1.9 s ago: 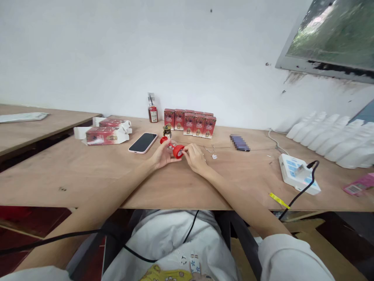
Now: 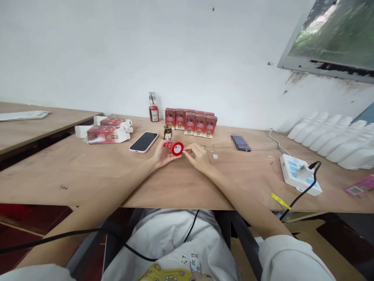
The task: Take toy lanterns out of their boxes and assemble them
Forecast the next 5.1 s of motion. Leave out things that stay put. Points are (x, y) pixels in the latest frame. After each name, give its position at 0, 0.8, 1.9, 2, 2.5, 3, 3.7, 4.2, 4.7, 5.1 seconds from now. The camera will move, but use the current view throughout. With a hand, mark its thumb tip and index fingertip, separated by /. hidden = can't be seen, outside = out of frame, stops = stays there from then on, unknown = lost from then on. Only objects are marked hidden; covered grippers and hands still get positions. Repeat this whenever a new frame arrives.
red toy lantern: (174, 148) (177, 148) (172, 146) (173, 147) (175, 149) (177, 150) (178, 150) (178, 149) (181, 148) (194, 146)
left hand: (170, 141)/(176, 141) (174, 142)/(181, 144) (166, 139)/(175, 141) (167, 139)/(176, 141) (170, 140)/(179, 143) (172, 141)/(181, 145) (173, 143)/(183, 147) (172, 142)/(182, 145) (176, 141)/(184, 144) (193, 140)/(189, 141)
right hand: (185, 151)/(183, 152) (183, 152)/(179, 150) (204, 150)/(204, 152) (207, 154)/(206, 153) (185, 149)/(185, 150) (184, 150)/(183, 151) (186, 151)/(184, 152) (186, 152)/(182, 151) (193, 153)/(187, 149) (202, 145)/(200, 146)

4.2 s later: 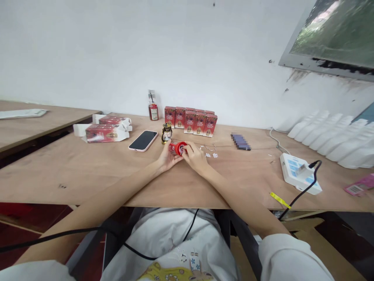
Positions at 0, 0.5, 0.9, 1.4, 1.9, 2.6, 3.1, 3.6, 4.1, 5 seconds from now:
red toy lantern: (178, 148) (181, 147) (195, 145) (199, 137) (186, 137) (183, 132) stops
red cardboard lantern box: (210, 126) (210, 126) (210, 126) (210, 126) (210, 126) (210, 126) (210, 126) (210, 126) (211, 125) (194, 124)
left hand: (171, 140)/(181, 144) (175, 139)/(184, 143) (192, 139)/(189, 140) (201, 141)/(187, 127) (191, 143)/(180, 128) (175, 160)/(168, 150) (185, 150)/(175, 141) (184, 141)/(176, 137) (186, 153)/(181, 145) (188, 149)/(190, 143)
right hand: (185, 150)/(182, 150) (193, 152)/(187, 148) (202, 144)/(200, 145) (203, 145)/(201, 143) (206, 144)/(202, 143) (176, 162)/(179, 148) (192, 151)/(197, 139) (207, 138)/(212, 127) (213, 128)/(218, 117) (210, 118)/(213, 111)

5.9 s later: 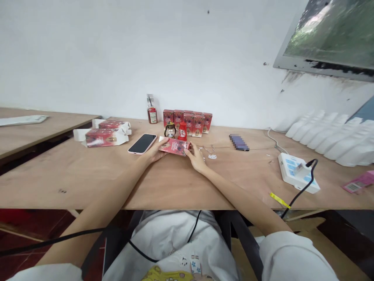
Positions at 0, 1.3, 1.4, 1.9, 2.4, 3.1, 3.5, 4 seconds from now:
red cardboard lantern box: (175, 147) (170, 142) (171, 141) (177, 145) (175, 145) (176, 145) (177, 143) (169, 140)
left hand: (169, 139)/(171, 140) (158, 133)/(163, 136) (157, 132)/(163, 136) (164, 134)/(173, 138) (163, 134)/(170, 136) (164, 134)/(170, 135) (163, 133)/(171, 136) (157, 131)/(164, 134)
right hand: (184, 148)/(188, 139) (192, 148)/(186, 144) (190, 149)/(186, 143) (190, 145)/(189, 146) (187, 153)/(187, 146) (184, 152)/(186, 146) (189, 146)/(190, 143) (205, 136)/(205, 140)

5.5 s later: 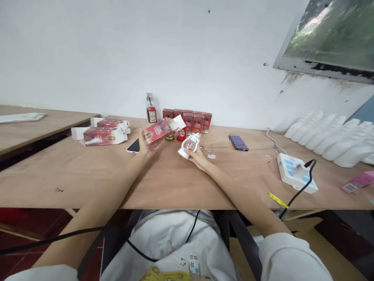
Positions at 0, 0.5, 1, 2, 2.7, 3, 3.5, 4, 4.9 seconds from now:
red cardboard lantern box: (158, 131) (157, 128) (166, 122) (194, 132) (190, 146) (190, 145) (191, 141) (194, 135) (190, 134)
left hand: (141, 129)/(153, 130) (138, 132)/(154, 131) (152, 127)/(164, 130) (178, 147)/(180, 135) (175, 138)/(176, 140) (174, 138)/(176, 139) (173, 140)/(179, 137) (181, 151)/(180, 139) (180, 149)/(179, 133)

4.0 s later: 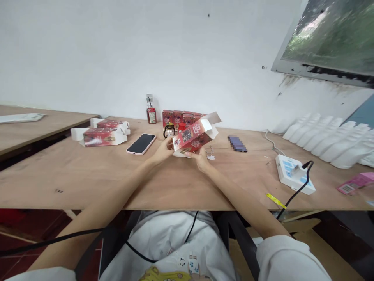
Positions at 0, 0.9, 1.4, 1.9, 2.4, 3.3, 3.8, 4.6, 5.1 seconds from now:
red cardboard lantern box: (193, 137) (190, 135) (193, 132) (191, 131) (163, 128) (101, 137) (99, 139) (94, 144) (94, 144)
white toy lantern: hidden hidden hidden hidden (192, 144) (192, 144) (192, 144) (191, 145) (182, 147)
left hand: (181, 152)/(180, 140) (180, 150)/(179, 134) (179, 149)/(180, 133) (179, 143)/(178, 129) (160, 127)/(154, 125) (101, 130)/(102, 133) unknown
right hand: (185, 153)/(190, 143) (185, 150)/(188, 140) (192, 145)/(192, 138) (199, 140)/(196, 138) (185, 149)/(181, 152) (178, 157)/(176, 158) (176, 159)/(175, 158) (189, 149)/(190, 137) (184, 153)/(182, 148)

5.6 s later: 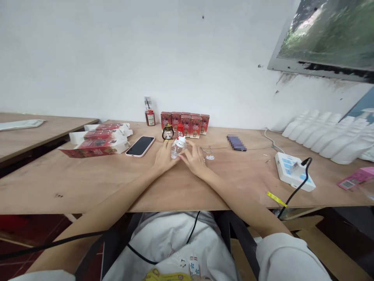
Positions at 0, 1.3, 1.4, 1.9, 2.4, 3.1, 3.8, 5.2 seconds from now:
white toy lantern: (178, 147) (184, 158) (183, 158) (183, 161) (184, 161) (187, 161) (180, 153) (176, 148)
left hand: (181, 155)/(177, 142) (185, 167)/(185, 151) (185, 166)/(184, 152) (184, 167)/(182, 157) (184, 167)/(184, 157) (185, 168)/(186, 157) (180, 160)/(180, 149) (177, 155)/(173, 146)
right hand: (180, 155)/(180, 153) (190, 143)/(188, 145) (190, 143)/(187, 142) (184, 150)/(186, 152) (187, 150)/(191, 153) (188, 145)/(190, 152) (191, 143)/(191, 148) (200, 149)/(201, 147)

